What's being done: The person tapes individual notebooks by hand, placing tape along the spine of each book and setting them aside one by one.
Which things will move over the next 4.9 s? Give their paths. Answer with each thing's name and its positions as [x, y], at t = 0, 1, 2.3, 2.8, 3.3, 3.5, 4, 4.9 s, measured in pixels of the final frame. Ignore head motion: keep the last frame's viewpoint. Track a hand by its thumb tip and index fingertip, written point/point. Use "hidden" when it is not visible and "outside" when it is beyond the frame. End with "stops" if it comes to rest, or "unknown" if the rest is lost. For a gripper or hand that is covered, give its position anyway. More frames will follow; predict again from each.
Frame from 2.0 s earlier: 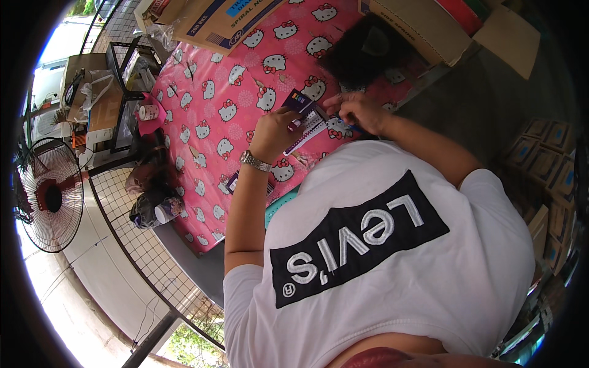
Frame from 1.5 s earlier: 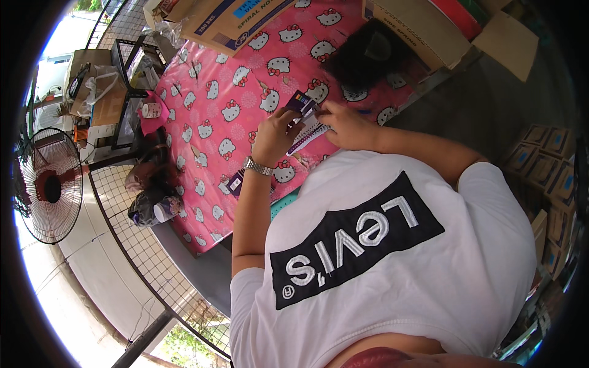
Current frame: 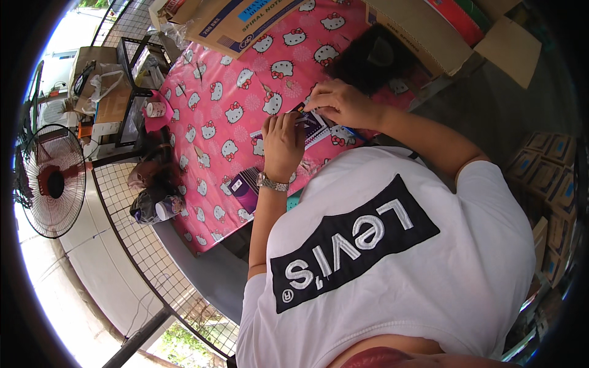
dark gray tape piece: [381, 52] [381, 52] [305, 122] [297, 114] [287, 117] [304, 80] [378, 52] [378, 52]
blue-handled cutters: [354, 134] [354, 134] [354, 134] [354, 134] [354, 134] [354, 134] [354, 134] [346, 125]
left hand: [299, 126]/[298, 115] [298, 132]/[301, 118] [300, 139]/[292, 127] [280, 138]/[274, 126] [274, 133]/[269, 126] [276, 132]/[271, 124] [274, 131]/[270, 128] [270, 134]/[265, 130]
right hand: [321, 110]/[310, 109] [318, 122]/[312, 111] [321, 124]/[309, 119] [310, 121]/[297, 117] [295, 119]/[281, 118] [311, 87]/[305, 76] [297, 115]/[283, 100] [347, 127]/[346, 115]

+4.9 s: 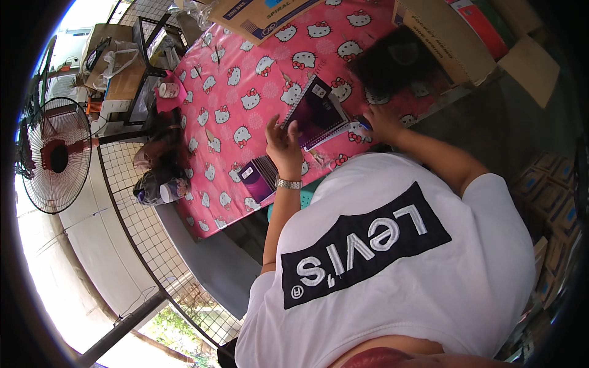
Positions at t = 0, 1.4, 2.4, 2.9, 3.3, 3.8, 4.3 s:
purple spiral notebook: [311, 112] [289, 104] [255, 177] stops
purple spiral notebook: [324, 134] [324, 134] [324, 134] [324, 134] [326, 114] [324, 111] [316, 113]
blue-handled cutters: [365, 122] [307, 136] [375, 125] stops
left hand: [288, 123]/[284, 119] [281, 131]/[276, 122] [259, 185]/[243, 173] [288, 145]/[277, 133] [320, 131]/[323, 121] [315, 123]/[317, 116] [317, 124]/[316, 115]
right hand: [364, 125]/[365, 113] [316, 147]/[302, 128] [380, 71]/[382, 67] [378, 69]/[382, 66] [374, 74]/[367, 70] [352, 127]/[342, 116] [350, 121]/[337, 107]

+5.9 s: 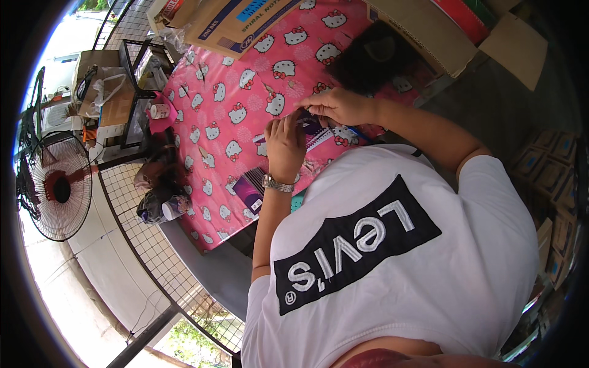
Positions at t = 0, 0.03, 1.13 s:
dark gray tape piece: [381, 50] [381, 50] [311, 111]

